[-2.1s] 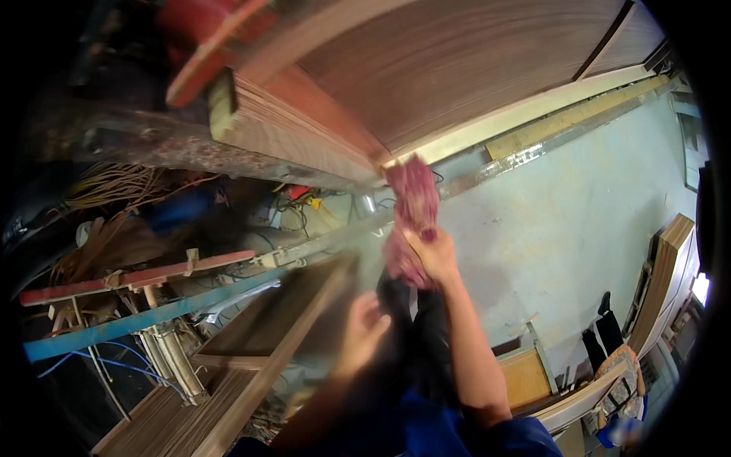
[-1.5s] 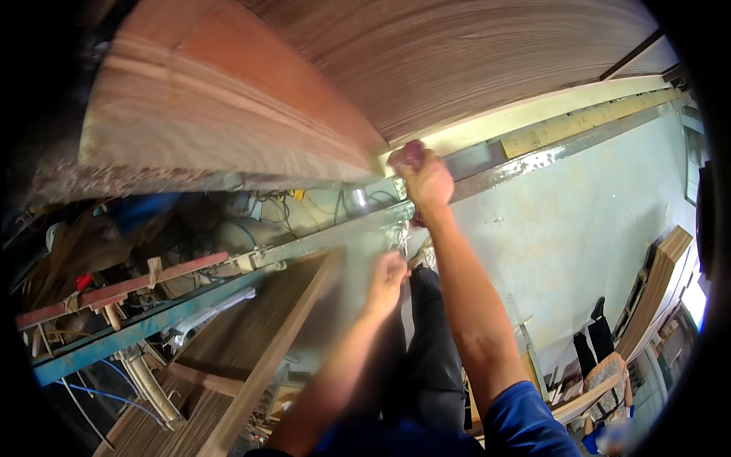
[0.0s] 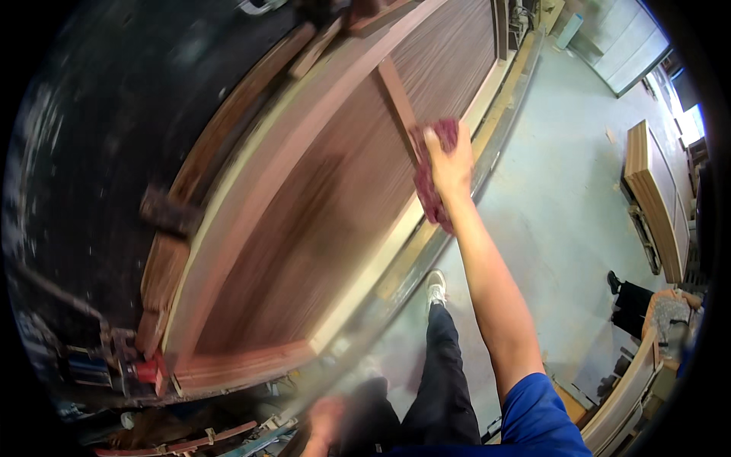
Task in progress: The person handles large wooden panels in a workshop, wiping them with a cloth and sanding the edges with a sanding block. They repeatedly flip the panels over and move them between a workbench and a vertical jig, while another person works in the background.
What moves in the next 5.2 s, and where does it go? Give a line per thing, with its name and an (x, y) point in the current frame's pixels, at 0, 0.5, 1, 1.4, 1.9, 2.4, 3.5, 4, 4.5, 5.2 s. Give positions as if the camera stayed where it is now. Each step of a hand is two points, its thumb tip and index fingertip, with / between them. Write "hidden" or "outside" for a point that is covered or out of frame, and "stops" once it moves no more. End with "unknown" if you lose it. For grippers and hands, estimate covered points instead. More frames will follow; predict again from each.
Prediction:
maroon cloth: (432, 171) (418, 73) (452, 90) (455, 116) (439, 195) (434, 184) (556, 382) (603, 380) (634, 203) outside
left hand: (338, 402)/(344, 404) (417, 357)/(416, 356) (379, 305)/(378, 303) (300, 77)/(303, 59) (294, 82)/(281, 49) (294, 85)/(273, 52) (535, 362)/(531, 346) (582, 363)/(577, 358) (618, 212)/(601, 208) (466, 2)/outside
right hand: (429, 132)/(445, 122) (404, 87)/(410, 70) (377, 84)/(384, 59) (390, 117)/(395, 97) (434, 177)/(441, 175) (435, 177)/(434, 172) (556, 382)/(566, 357) (593, 380)/(607, 362) (625, 202)/(627, 193) outside

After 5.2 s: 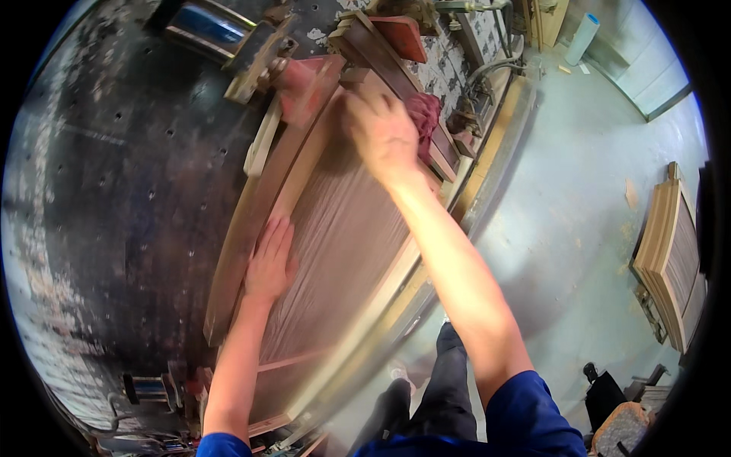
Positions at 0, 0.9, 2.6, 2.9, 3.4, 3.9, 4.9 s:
maroon cloth: (420, 120) (437, 214) outside outside outside outside hidden
left hand: (291, 256)/(289, 226) (290, 273)/(277, 242) outside outside outside outside (273, 443)/(277, 439)
right hand: (356, 126)/(353, 97) (444, 187)/(448, 181) outside outside outside outside outside

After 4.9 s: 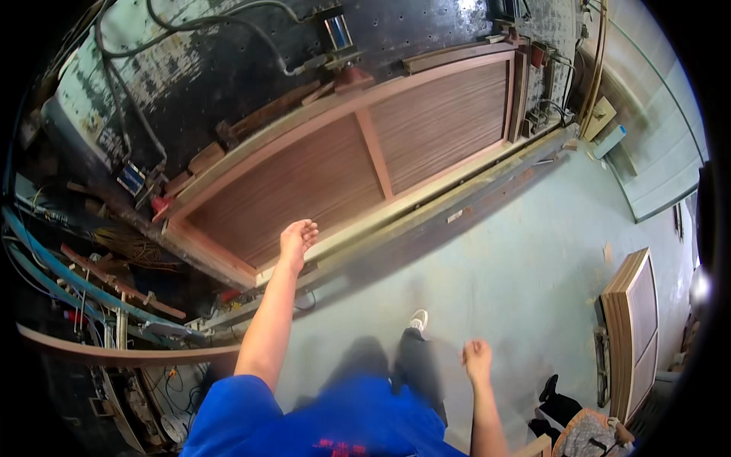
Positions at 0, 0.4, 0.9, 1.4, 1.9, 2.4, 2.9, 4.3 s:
framed wooden door panel: (386, 149) (386, 149) (384, 141) (397, 176) (401, 225) (402, 235) (404, 234) (447, 272)
left hand: (300, 223)/(308, 223) (276, 160)/(287, 163) (273, 158)/(282, 160) (294, 219)/(302, 221) (338, 275)/(342, 276) (347, 284)/(349, 283) (347, 284)/(350, 284) (354, 324)/(352, 317)
right hand: (465, 345)/(466, 348) (414, 128)/(412, 140) (394, 89)/(396, 100) (449, 136)/(445, 145) (479, 193)/(476, 199) (473, 232)/(479, 231) (449, 240)/(437, 227) (544, 250)/(541, 249)

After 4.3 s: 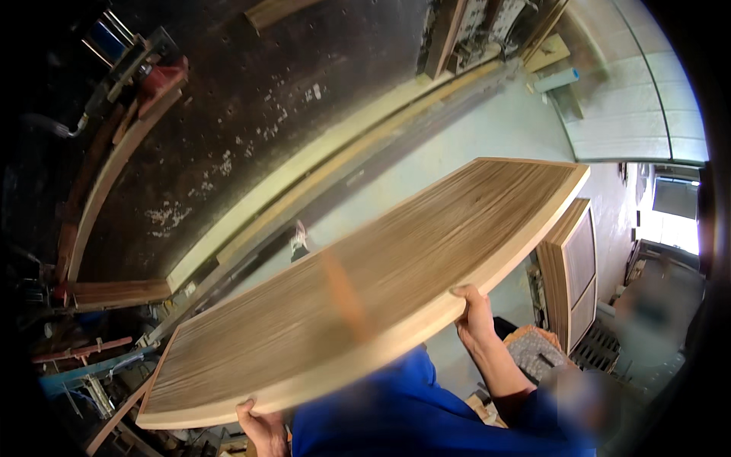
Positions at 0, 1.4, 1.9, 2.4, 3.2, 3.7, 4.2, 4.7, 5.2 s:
framed wooden door panel: (337, 303) (334, 392) (399, 392) (441, 356) (566, 375) (494, 373) (496, 337) (344, 359) (304, 261)
left hand: (249, 403)/(247, 384) outside outside outside/(445, 453) (493, 425)/(485, 408) (384, 376)/(380, 358) (366, 370)/(365, 363) (264, 419)/(265, 410) (226, 385)/(222, 371)
right hand: (457, 291)/(455, 278) (396, 354)/(389, 347) (426, 362)/(417, 355) (422, 363)/(402, 368) (506, 453)/(510, 448) (544, 454)/outside (616, 344)/(616, 340) (531, 306)/(520, 301) (478, 165)/(462, 159)

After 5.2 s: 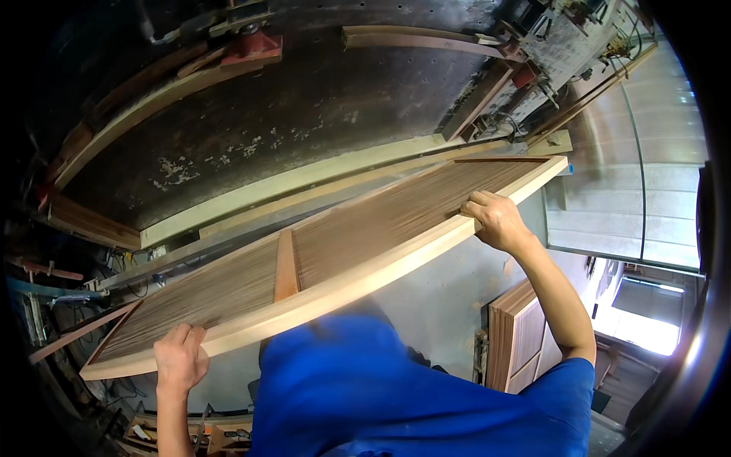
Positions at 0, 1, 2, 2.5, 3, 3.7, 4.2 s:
framed wooden door panel: (320, 254) (312, 165) (288, 128) (289, 122) stops
left hand: (196, 350)/(199, 334) (209, 204)/(211, 197) (165, 156)/(165, 163) (181, 158)/(186, 158) outside outside outside
right hand: (479, 221)/(470, 212) (464, 133)/(449, 127) (379, 98)/(384, 104) (346, 131)/(348, 132) (293, 408)/(284, 408) (275, 447)/(271, 445) outside

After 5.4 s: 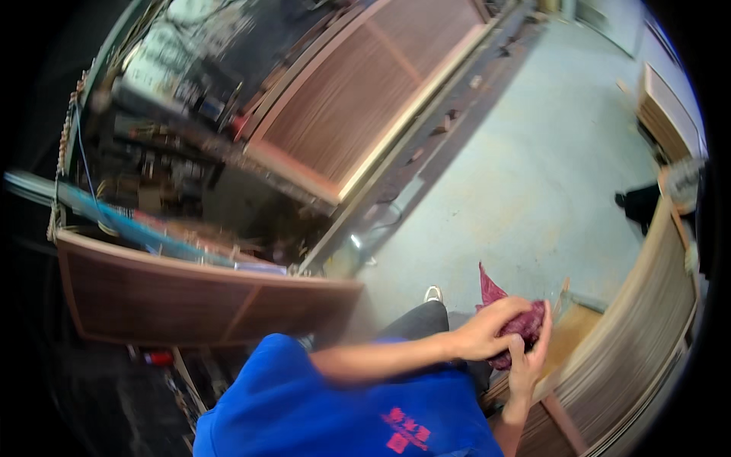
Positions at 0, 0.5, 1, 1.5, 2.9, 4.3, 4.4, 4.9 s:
maroon cloth: (514, 326) (371, 237) (258, 153) (283, 140) (383, 51) (436, 122) (439, 116) (471, 11)
left hand: (515, 335)/(525, 304) (350, 235)/(346, 226) (334, 259)/(334, 255) (323, 248)/(329, 245) (322, 39)/(325, 32) (330, 34)/(329, 23) (335, 32)/(334, 20) outside
right hand: (523, 337)/(547, 305) (361, 213)/(359, 198) (265, 153)/(264, 140) (268, 146)/(262, 141) (385, 47)/(387, 40) (439, 105)/(440, 106) (443, 99)/(444, 98) (474, 9)/(472, 4)

